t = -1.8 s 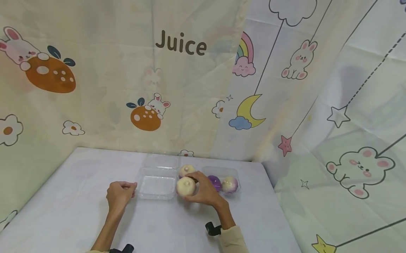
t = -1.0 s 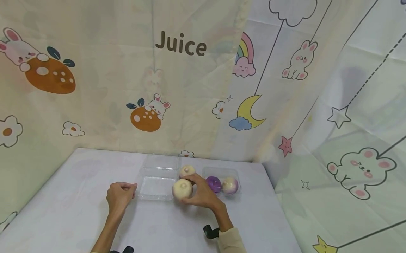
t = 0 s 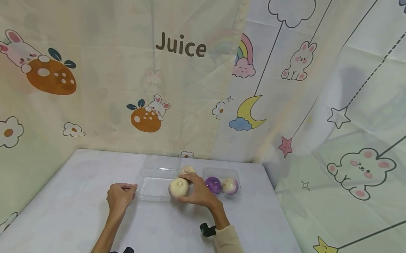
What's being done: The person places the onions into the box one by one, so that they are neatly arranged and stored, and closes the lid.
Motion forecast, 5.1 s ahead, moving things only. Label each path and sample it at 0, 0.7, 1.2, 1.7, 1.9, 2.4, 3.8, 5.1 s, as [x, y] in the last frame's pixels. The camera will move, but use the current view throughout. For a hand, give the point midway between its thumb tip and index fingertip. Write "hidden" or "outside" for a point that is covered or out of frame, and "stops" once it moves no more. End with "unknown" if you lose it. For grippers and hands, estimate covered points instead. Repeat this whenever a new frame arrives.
cream-white onion: [179, 188] [174, 185] [172, 186] [170, 185] [169, 185] [168, 185] [162, 185] [157, 184]
right hand: [178, 190] [174, 188] [172, 188] [170, 187] [168, 187] [167, 187] [162, 187] [157, 185]

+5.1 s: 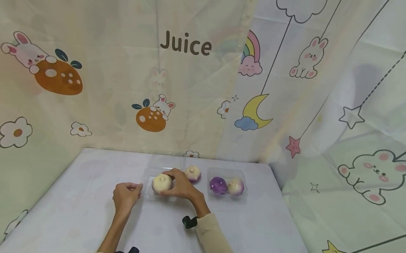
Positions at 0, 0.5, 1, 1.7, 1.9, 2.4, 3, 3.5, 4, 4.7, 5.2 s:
cream-white onion: [162, 183] [160, 184] [157, 183] [155, 184] stops
right hand: [161, 185] [159, 185] [156, 185] [155, 185] [155, 186] [154, 187] [154, 187] [155, 186] [158, 186] [163, 183] [167, 178]

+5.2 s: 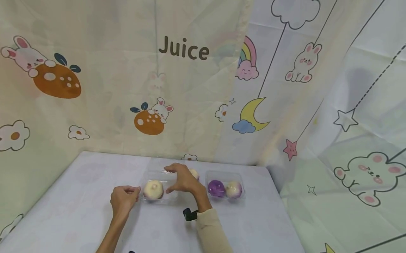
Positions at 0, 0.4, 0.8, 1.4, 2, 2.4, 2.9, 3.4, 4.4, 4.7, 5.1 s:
right hand: [165, 181] [169, 180] [174, 178] [182, 174] [189, 173] [191, 173] [192, 174] [192, 176] [192, 180] [192, 179] [193, 176]

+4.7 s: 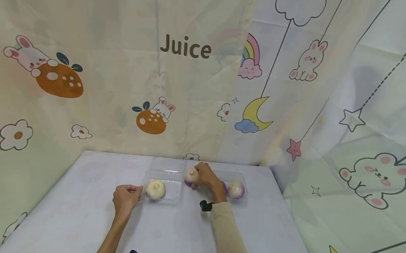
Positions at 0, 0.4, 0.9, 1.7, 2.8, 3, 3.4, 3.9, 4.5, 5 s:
cream and purple onion: [192, 176] [193, 174] [195, 170] [191, 173] [188, 176] [187, 177] [186, 177] [184, 179] stops
right hand: [194, 179] [195, 176] [195, 171] [193, 174] [189, 177] [188, 178] [187, 179] [185, 180] [184, 180] [182, 181]

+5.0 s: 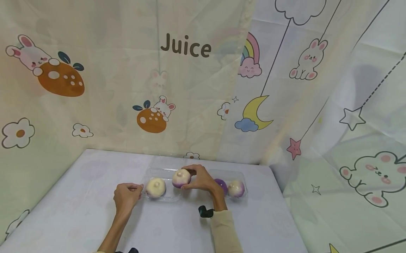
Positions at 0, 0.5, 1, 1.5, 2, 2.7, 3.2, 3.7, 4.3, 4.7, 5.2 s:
cream and purple onion: [181, 179] [179, 180] [176, 182] [175, 182] [174, 184] stops
right hand: [182, 180] [179, 182] [176, 183] [174, 185] [173, 187] [172, 188] [172, 189] [172, 188] [172, 187] [171, 187] [173, 181]

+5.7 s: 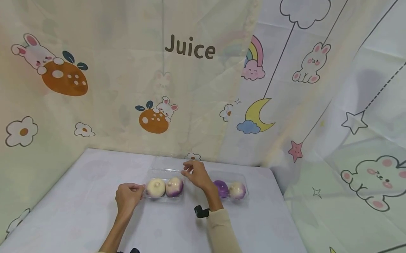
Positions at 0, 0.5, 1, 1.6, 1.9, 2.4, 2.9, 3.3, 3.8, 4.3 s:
right hand: [183, 169] [189, 165] [191, 170] [189, 170] [189, 170] [189, 170] [190, 167] [191, 167] [192, 165] [193, 162]

